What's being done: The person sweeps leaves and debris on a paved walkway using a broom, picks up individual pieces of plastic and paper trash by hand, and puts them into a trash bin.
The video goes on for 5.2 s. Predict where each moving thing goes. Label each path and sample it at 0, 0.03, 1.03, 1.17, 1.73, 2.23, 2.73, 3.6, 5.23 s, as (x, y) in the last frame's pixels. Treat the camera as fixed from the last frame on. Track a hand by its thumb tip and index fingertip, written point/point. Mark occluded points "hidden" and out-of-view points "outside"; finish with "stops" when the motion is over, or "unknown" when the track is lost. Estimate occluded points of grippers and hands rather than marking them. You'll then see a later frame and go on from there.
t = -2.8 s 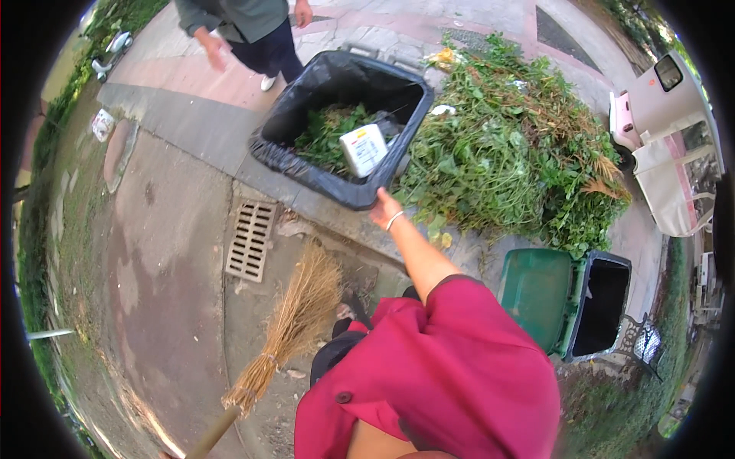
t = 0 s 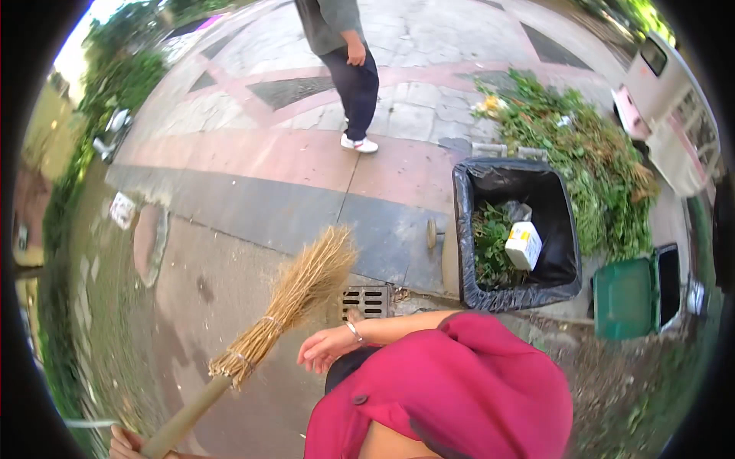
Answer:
straw broom with bamboo handle: (239, 361) (233, 333) (300, 54) (317, 36) (381, 1) outside outside (464, 31) (453, 20)
clear and yellow plastic wrapper: (490, 106) (490, 106) (490, 106) (490, 106) (490, 106) (490, 106) (490, 106) (503, 108) (498, 92)
right hand: (308, 356)/(303, 363) (304, 342)/(298, 349) (408, 151)/(408, 155) (418, 147)/(420, 151) (453, 145)/(449, 147) (477, 108)/(475, 110) (522, 87)/(522, 90) (501, 103)/(505, 108) (507, 96)/(508, 97)

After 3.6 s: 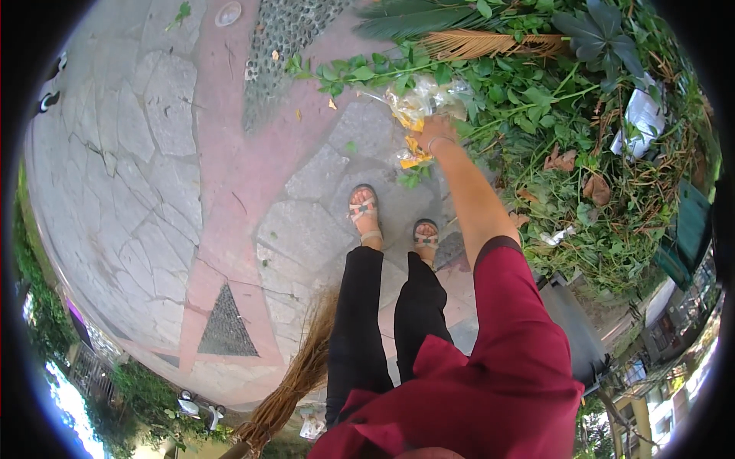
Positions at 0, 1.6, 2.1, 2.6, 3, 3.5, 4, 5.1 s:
straw broom with bamboo handle: (260, 427) outside outside outside outside outside outside outside
clear and yellow plastic wrapper: (418, 115) (419, 174) (411, 152) (281, 229) (333, 259) (630, 413) (590, 408) (586, 379)
right hand: (413, 130)/(427, 118) (461, 174)/(460, 165) (441, 129)/(441, 117) (329, 238)/(326, 226) (412, 295)/(415, 272) (598, 439)/(600, 436) (575, 431)/(577, 433) (569, 388)/(566, 387)

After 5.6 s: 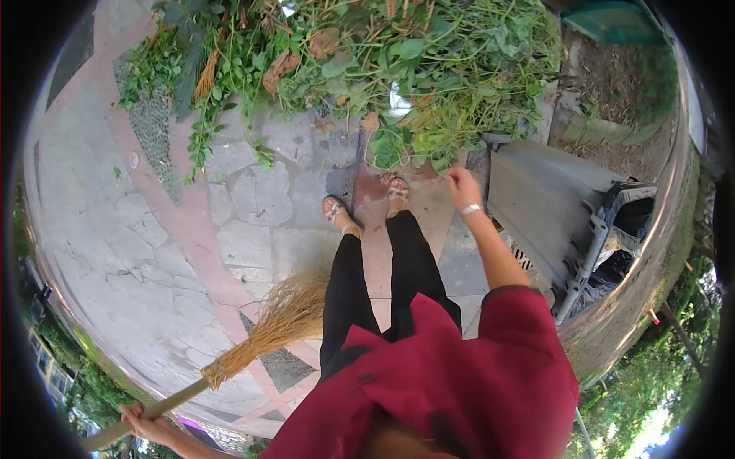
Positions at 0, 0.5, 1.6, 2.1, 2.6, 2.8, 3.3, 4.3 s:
straw broom with bamboo handle: (218, 372) (211, 329) (186, 325) (184, 322) (171, 339) (168, 353) (182, 364) (250, 411)
small crumpled white tissue: (397, 102) (409, 99) outside outside hidden hidden hidden hidden
white sheet of paper: (287, 7) (287, 7) (287, 7) outside outside hidden (694, 143) (630, 237)
left hand: (121, 407)/(127, 411) (99, 353)/(102, 356) (106, 365)/(113, 373) (107, 370)/(113, 381) (110, 376)/(116, 383) (108, 377)/(115, 382) (102, 358)/(108, 362) (149, 435)/(154, 429)
right hand: (451, 175)/(453, 173) (405, 117)/(406, 119) outside outside unknown

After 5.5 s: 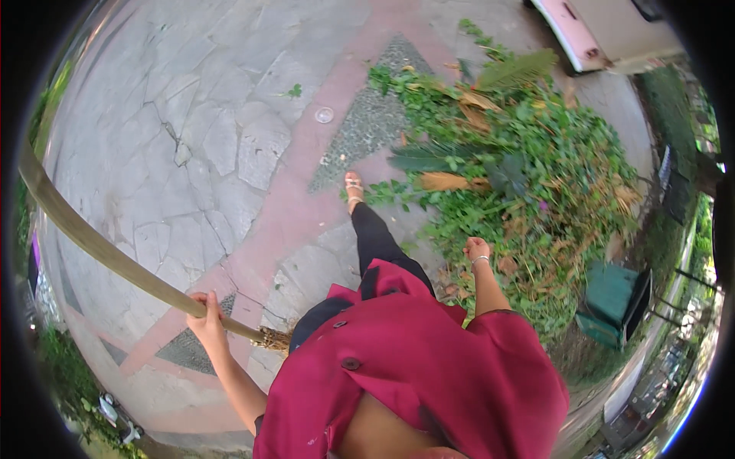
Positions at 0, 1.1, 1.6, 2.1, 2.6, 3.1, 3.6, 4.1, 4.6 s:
straw broom with bamboo handle: (255, 335) (239, 176) (156, 165) (205, 262) (245, 292) (354, 368) (335, 442) outside outside
clear round plastic lid: (324, 115) (327, 111) (434, 130) (539, 285) (517, 386) (530, 444) hidden hidden hidden
left hand: (211, 294)/(209, 301) (213, 171)/(210, 176) (205, 190)/(202, 197) (204, 226)/(201, 233) (240, 273)/(239, 265) (363, 349)/(351, 355) (334, 433)/(319, 429) outside outside
right hand: (467, 238)/(466, 239) (333, 120)/(335, 118) (440, 144)/(444, 145) (535, 289)/(535, 294) (505, 388)/(503, 387) (523, 437)/(522, 438) (470, 344)/(470, 345) (393, 309)/(394, 311) (227, 408)/(226, 401)

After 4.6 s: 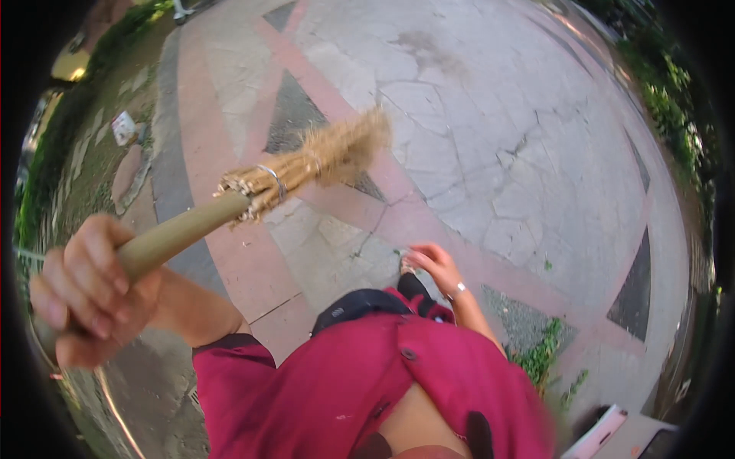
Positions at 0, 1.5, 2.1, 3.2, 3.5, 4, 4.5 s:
straw broom with bamboo handle: (241, 200) (211, 107) (325, 131) (230, 100) (206, 121) (241, 108) (416, 97)
left hand: (68, 342)/(69, 314) (87, 158)/(104, 164) (164, 162)/(167, 158) (104, 235)/(116, 242) (121, 173)/(128, 185) (129, 203)/(134, 197) (316, 46)/(319, 52)
right hand: (419, 258)/(414, 249) (215, 132)/(214, 139) (385, 147)/(380, 152) (231, 133)/(232, 135) (228, 151)/(231, 151) (279, 107)/(280, 109) (461, 132)/(454, 132)

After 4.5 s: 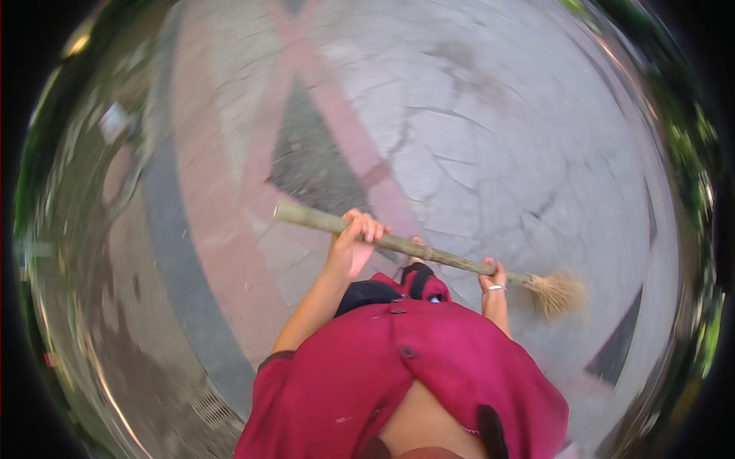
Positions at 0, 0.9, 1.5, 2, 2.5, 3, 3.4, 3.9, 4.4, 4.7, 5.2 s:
straw broom with bamboo handle: (477, 267) (493, 49) (569, 89) (556, 27) (564, 19) (596, 58) (557, 14) outside (598, 38) (607, 58) (579, 21)
left hand: (359, 221)/(362, 230) (444, 64)/(419, 80) (543, 28)/(540, 33) outside outside (572, 11)/(572, 14) outside outside outside (595, 23)/(594, 25) outside
right hand: (503, 265)/(496, 260) (452, 61)/(452, 63) (560, 113)/(555, 112) (526, 33)/(527, 34) (547, 18)/(546, 19) (591, 85)/(591, 85) (539, 20)/(540, 21) outside (597, 57)/(596, 57) (605, 82)/(605, 81) (565, 19)/(566, 19)

